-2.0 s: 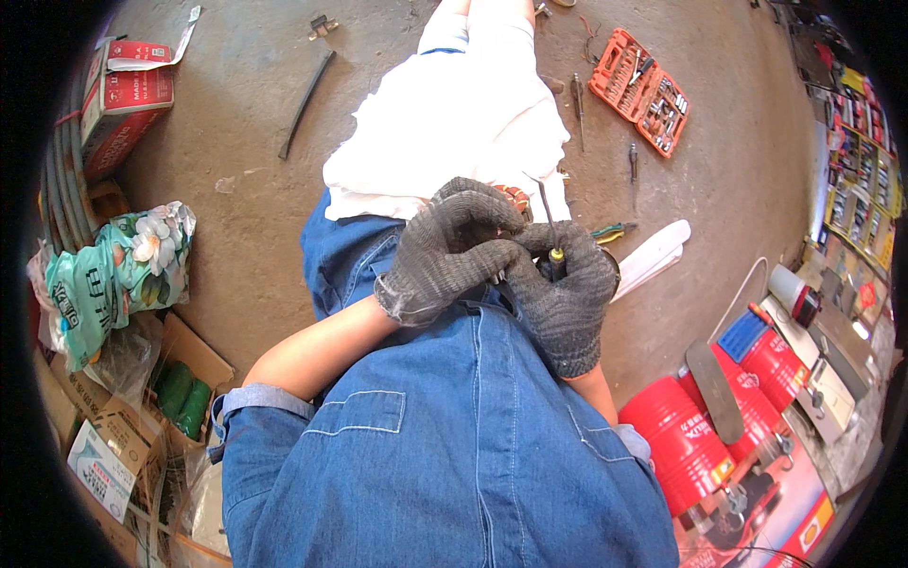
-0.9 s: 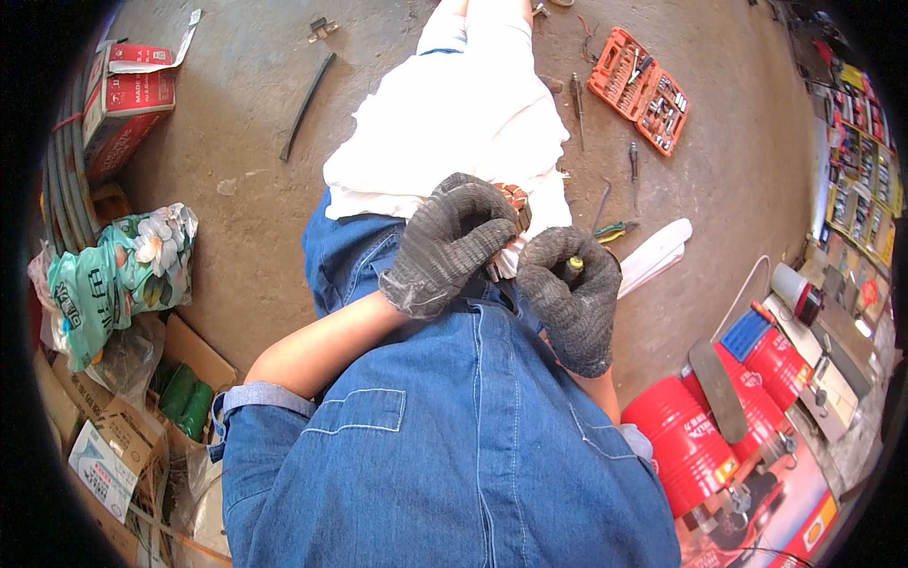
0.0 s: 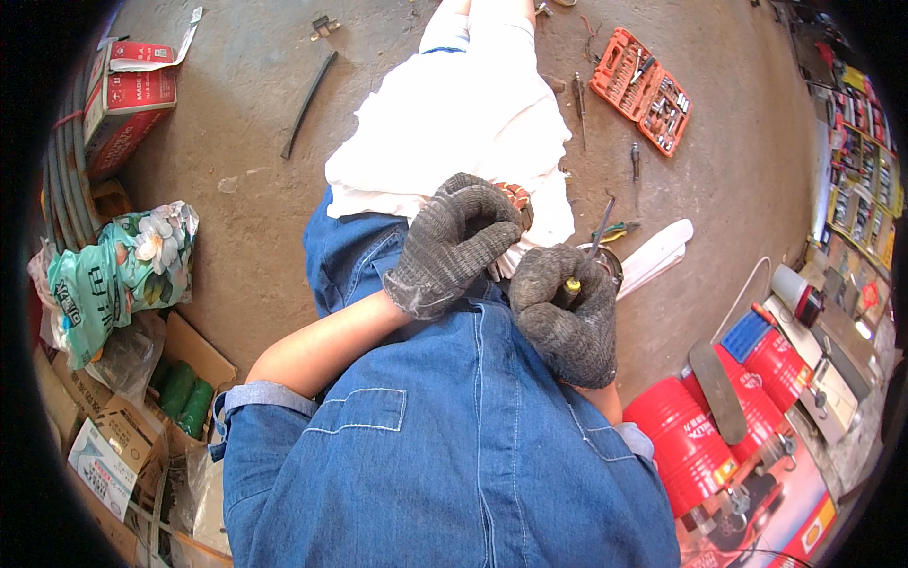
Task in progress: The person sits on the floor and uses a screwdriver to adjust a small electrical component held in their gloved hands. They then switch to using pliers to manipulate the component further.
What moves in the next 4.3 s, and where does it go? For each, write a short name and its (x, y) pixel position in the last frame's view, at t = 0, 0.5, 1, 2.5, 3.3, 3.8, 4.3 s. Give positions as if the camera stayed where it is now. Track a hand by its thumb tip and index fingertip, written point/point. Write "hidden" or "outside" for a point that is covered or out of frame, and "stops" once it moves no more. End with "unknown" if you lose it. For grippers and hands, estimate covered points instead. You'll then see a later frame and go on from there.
copper-wound motor stator: (512, 204) (512, 205) (513, 204) (510, 201) (510, 202) (497, 217) (490, 219)
screwdriver-like hook pick with black and yellow handle: (592, 253) (588, 247) (558, 236) (569, 135) (564, 140) (582, 147) (568, 212)
left hand: (513, 237)/(509, 223) (511, 236)/(507, 221) (509, 235)/(508, 220) (514, 238)/(511, 222) (512, 234)/(509, 223) (476, 196)/(483, 186) (493, 264)/(485, 212)
right hand: (516, 323)/(525, 293) (516, 319)/(522, 293) (567, 298)/(544, 296) (535, 138)/(531, 138) (529, 150)/(536, 141) (557, 155)/(557, 141) (547, 218)/(539, 200)

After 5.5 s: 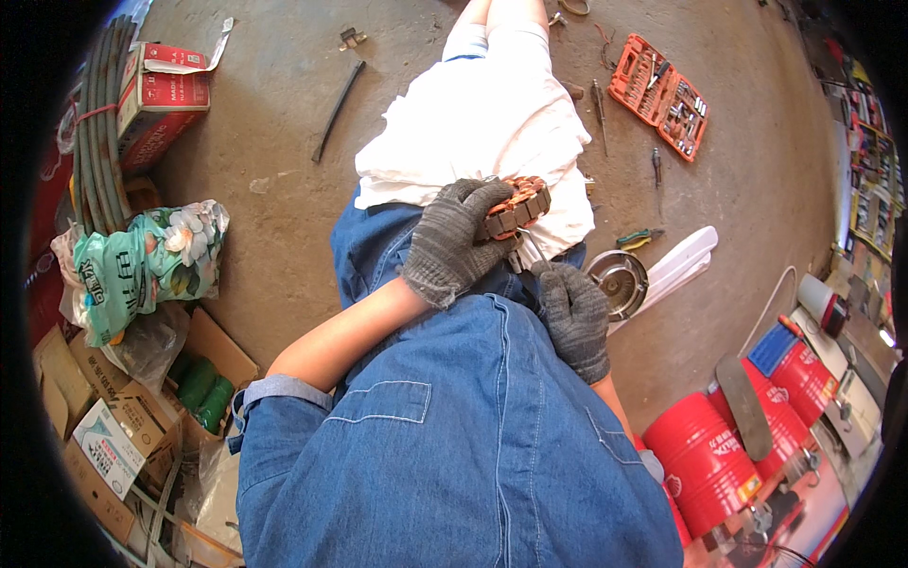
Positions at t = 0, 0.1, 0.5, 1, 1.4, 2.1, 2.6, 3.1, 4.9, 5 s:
screwdriver-like hook pick with black and yellow handle: (541, 257) (543, 259) (522, 271) (538, 247) (531, 251) (533, 250) (536, 254) (534, 245) (518, 267) (518, 268)
left hand: (514, 241)/(506, 189) (514, 242)/(508, 187) (511, 234)/(502, 181) (514, 240)/(509, 186) (513, 238)/(507, 182) (510, 243)/(506, 188) (512, 243)/(506, 188) (512, 241)/(506, 186) (509, 248)/(491, 163) (509, 247)/(491, 163)
right hand: (545, 278)/(541, 271) (547, 276)/(546, 266) (534, 268)/(521, 263) (534, 260)/(538, 244) (529, 262)/(509, 259) (538, 274)/(534, 249) (542, 275)/(542, 251) (534, 262)/(531, 243) (519, 284)/(524, 273) (519, 285)/(524, 274)

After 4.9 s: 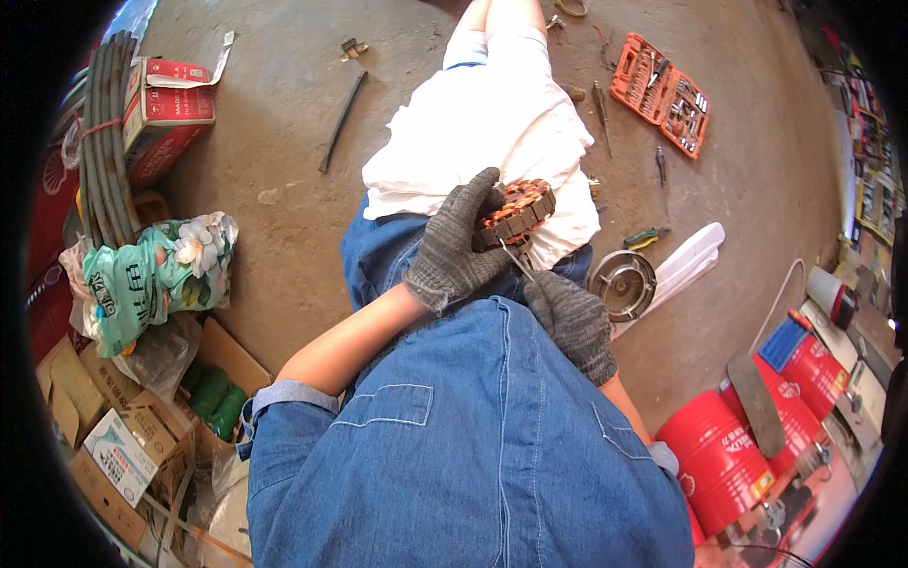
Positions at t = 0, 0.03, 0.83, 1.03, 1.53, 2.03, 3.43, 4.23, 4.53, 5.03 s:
copper-wound motor stator: (514, 213) (514, 213) (523, 213) (520, 211) (520, 211) (519, 208) (512, 194) stops
screwdriver-like hook pick with black and yellow handle: (525, 271) (525, 271) (540, 297) (565, 257) (535, 268) (533, 261) (529, 242) (516, 225) (521, 232) (519, 246)
left hand: (515, 252)/(494, 169) (515, 252)/(494, 169) (520, 251)/(514, 189) (520, 247)/(513, 190) (518, 247)/(513, 189) (517, 245)/(512, 184) (529, 236)/(500, 176) (524, 237)/(493, 176) (529, 253)/(497, 179) (527, 259)/(499, 181)
right hand: (527, 287)/(532, 277) (527, 288)/(531, 278) (546, 306)/(541, 302) (561, 275)/(556, 272) (540, 282)/(537, 285) (535, 273)/(543, 275) (522, 258)/(519, 262) (529, 241)/(507, 257) (530, 249)/(522, 277) (526, 290)/(518, 280)

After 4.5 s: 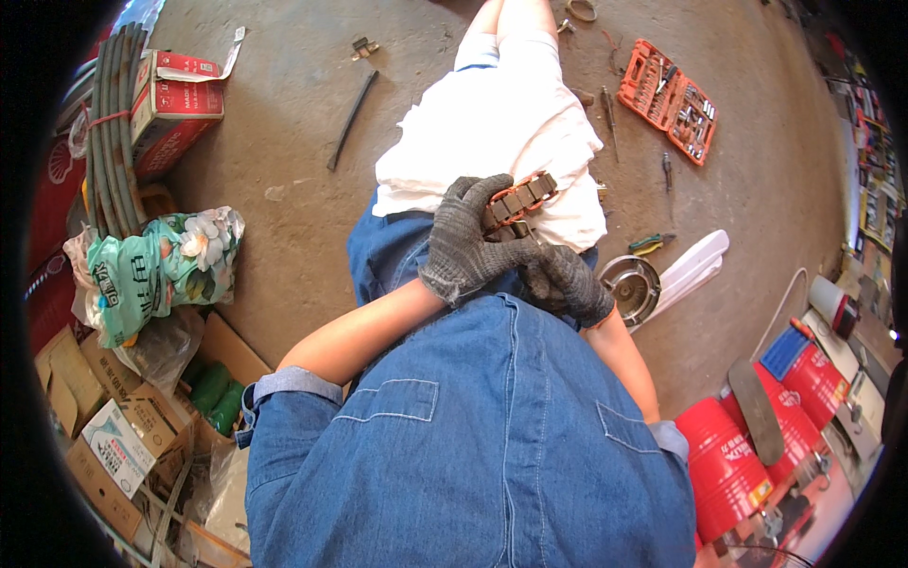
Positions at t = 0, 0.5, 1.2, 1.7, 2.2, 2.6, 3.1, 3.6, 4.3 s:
copper-wound motor stator: (519, 199) (520, 201) (523, 202) (522, 203) (526, 204) (529, 207) (536, 220) (540, 225) (532, 216)
screwdriver-like hook pick with black and yellow handle: (529, 234) (526, 248) (531, 241) (526, 238) (529, 243) hidden hidden hidden (574, 254)
left hand: (537, 255)/(506, 181) (535, 261)/(508, 183) (534, 258)/(513, 184) (534, 257)/(511, 182) (538, 260)/(516, 186) (539, 264)/(522, 187) (531, 274)/(538, 206) (532, 282)/(544, 219) (528, 260)/(523, 198)
right hand: (538, 251)/(528, 279) (532, 292)/(524, 282) (540, 269)/(530, 277) (534, 260)/(522, 264) (537, 258)/(519, 260) (524, 249)/(509, 244) (536, 262)/(525, 281) (553, 277)/(527, 289) (569, 260)/(550, 283)

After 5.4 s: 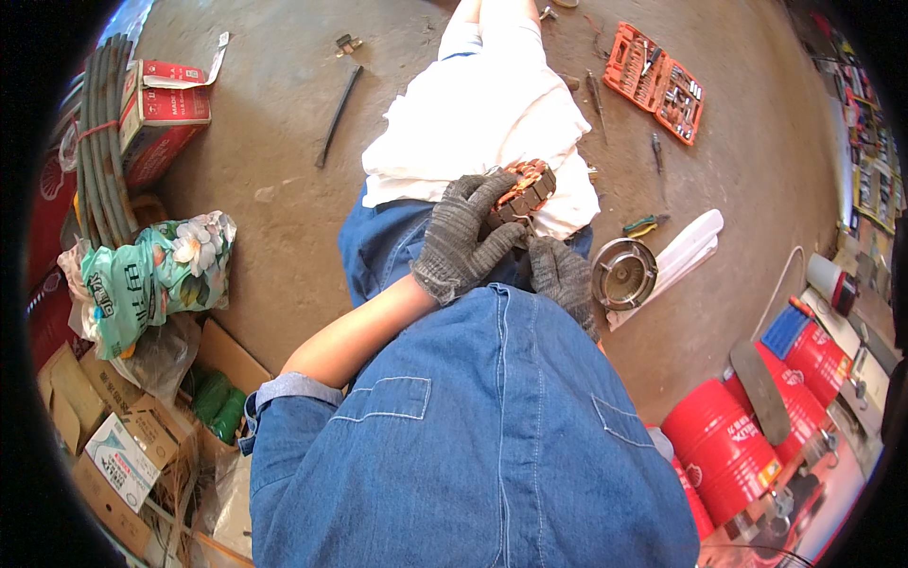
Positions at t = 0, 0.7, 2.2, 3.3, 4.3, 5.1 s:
screwdriver-like hook pick with black and yellow handle: (533, 234) (563, 233) (556, 218) (562, 219) (598, 217) (581, 197)
left hand: (520, 232)/(510, 176) (502, 216)/(509, 178) (503, 212)/(509, 172) (503, 213)/(507, 173) (505, 212)/(509, 173) (520, 230)/(514, 175)
right hand: (536, 240)/(526, 254) (522, 234)/(532, 215) (521, 215)/(526, 223) (527, 220)/(528, 229) (562, 217)/(553, 223) (559, 197)/(543, 213)

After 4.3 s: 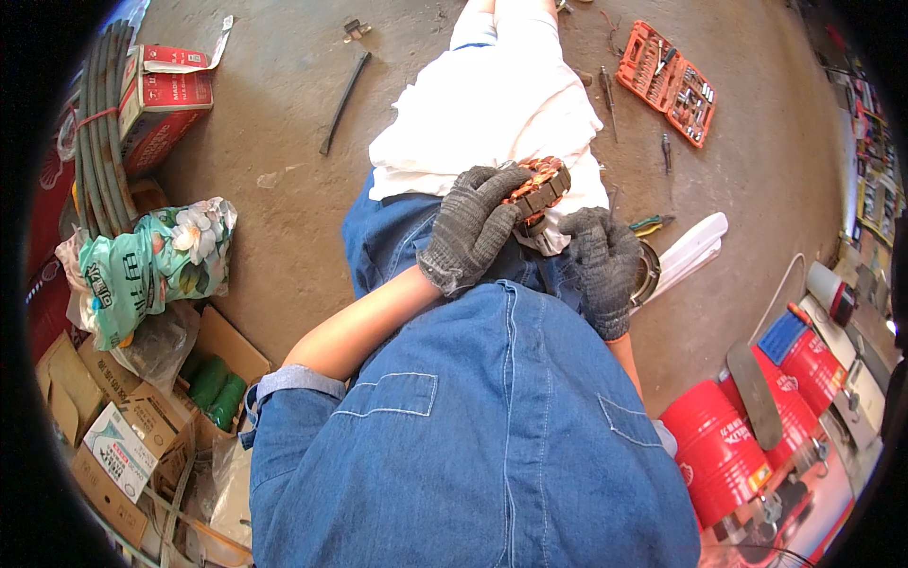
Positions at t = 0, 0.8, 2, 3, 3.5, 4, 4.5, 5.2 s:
copper-wound motor stator: (535, 190) (536, 190) (530, 175) (522, 176) (520, 163) (522, 158) (520, 160) (518, 164)
screwdriver-like hook pick with black and yellow handle: (610, 222) (593, 200) (575, 196) (595, 204) (573, 197) (542, 206) (538, 204) (529, 211)
left hand: (518, 212)/(522, 171) (530, 230)/(528, 174) (518, 210)/(516, 182) (494, 175)/(491, 167) (502, 190)/(497, 157) (502, 182)/(501, 161) (495, 177)/(491, 162) (527, 196)/(503, 139)
right hand: (574, 219)/(564, 224) (572, 198)/(554, 214) (534, 198)/(538, 191) (565, 197)/(566, 182) (571, 214)/(552, 200) (541, 221)/(533, 205) (535, 220)/(531, 211) (527, 224)/(531, 202)

